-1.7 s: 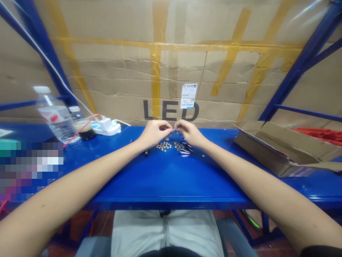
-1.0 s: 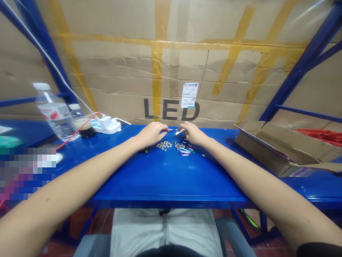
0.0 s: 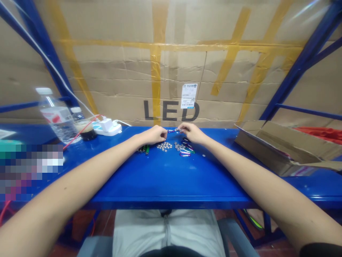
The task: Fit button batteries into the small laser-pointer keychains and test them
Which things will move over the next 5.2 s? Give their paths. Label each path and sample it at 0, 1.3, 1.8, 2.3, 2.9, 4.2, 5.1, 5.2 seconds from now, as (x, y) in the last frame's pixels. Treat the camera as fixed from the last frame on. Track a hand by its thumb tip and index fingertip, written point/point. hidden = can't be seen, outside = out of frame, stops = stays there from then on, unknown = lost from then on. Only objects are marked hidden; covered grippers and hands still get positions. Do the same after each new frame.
left hand: (163, 139)/(165, 141) (160, 136)/(160, 137) (173, 134)/(176, 133) (174, 134)/(176, 132) (174, 136)/(176, 132) (174, 132)/(176, 131) stops

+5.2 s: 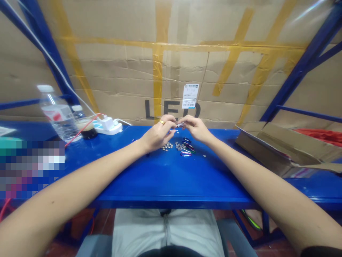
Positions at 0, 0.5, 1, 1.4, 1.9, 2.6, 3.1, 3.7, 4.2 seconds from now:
small metallic laser-pointer keychain: (179, 125) (180, 125) (179, 125) (179, 125) (178, 126) (178, 126) (178, 126) (173, 130) (175, 129)
left hand: (174, 131)/(175, 130) (174, 132)/(175, 131) (175, 132)/(175, 133) (175, 133)/(176, 133) (175, 131)/(177, 128) (174, 132)/(177, 129) (173, 132)/(178, 127) (171, 130)/(177, 123) (167, 129)/(175, 128)
right hand: (182, 123)/(178, 125) (181, 123)/(178, 124) (183, 123)/(178, 124) (183, 123)/(178, 124) (180, 124)/(178, 124) (180, 125)/(178, 125) (181, 123)/(178, 124) (172, 135)/(170, 132) (175, 132)/(173, 131)

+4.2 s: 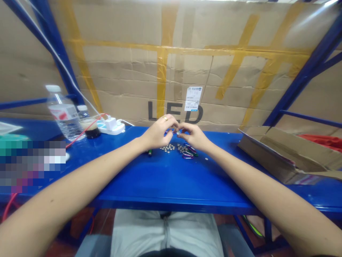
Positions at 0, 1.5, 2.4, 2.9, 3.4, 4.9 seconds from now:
left hand: (169, 130)/(178, 130) (164, 137)/(166, 138) (175, 136)/(176, 136) (168, 141)/(170, 143) (167, 152)/(169, 152) (174, 134)/(176, 133)

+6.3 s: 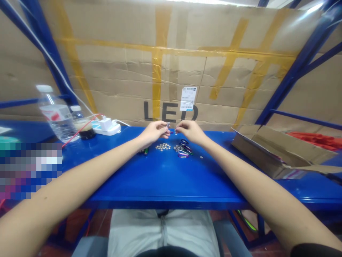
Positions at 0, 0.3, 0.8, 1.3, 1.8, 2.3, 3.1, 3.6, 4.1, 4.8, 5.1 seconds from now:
small metallic laser-pointer keychain: (167, 129) (171, 129) (172, 130) (173, 131) (174, 133) (176, 132) (175, 133) (167, 132) stops
left hand: (170, 128)/(170, 127) (172, 131)/(174, 131) (173, 131)/(174, 133) (173, 130)/(173, 136) (174, 133)/(174, 136) (176, 133)/(176, 135) (174, 133)/(175, 135) (168, 132)/(168, 131) (168, 135)/(169, 135) (161, 130)/(161, 132) (161, 133)/(162, 132)
right hand: (177, 129)/(175, 131) (178, 126)/(176, 127) (177, 128)/(176, 130) (179, 132)/(177, 136) (177, 134)/(181, 140) (175, 133)/(181, 139) (177, 134)/(180, 137) (185, 145)/(187, 147) (186, 152)/(186, 153) (179, 134)/(179, 136) (172, 135)/(169, 137)

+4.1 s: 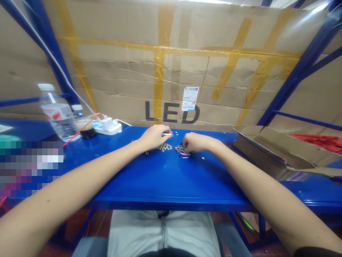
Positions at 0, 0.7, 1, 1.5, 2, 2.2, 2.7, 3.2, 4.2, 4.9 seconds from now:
left hand: (170, 135)/(171, 135) (163, 130)/(162, 132) (162, 133)/(164, 132) (165, 134)/(168, 135) (165, 135)/(167, 137) (165, 133)/(167, 133) (162, 134)/(164, 135) (171, 131)/(168, 130) (154, 110)/(167, 120) (155, 110)/(166, 122)
right hand: (188, 152)/(188, 153) (181, 134)/(180, 136) (174, 135)/(171, 138) (173, 137)/(169, 139) (176, 136)/(171, 139) (177, 133)/(172, 135) (177, 134)/(175, 134) (170, 134)/(170, 133) (170, 137)/(171, 138) (171, 137)/(171, 137)

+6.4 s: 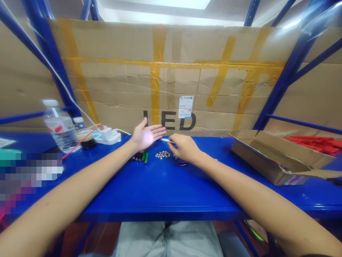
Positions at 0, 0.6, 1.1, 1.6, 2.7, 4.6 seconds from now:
left hand: (147, 117)/(162, 124) (147, 118)/(163, 125) (147, 117)/(163, 126) (147, 117)/(163, 125) (166, 143)/(167, 143) (158, 145)/(160, 144)

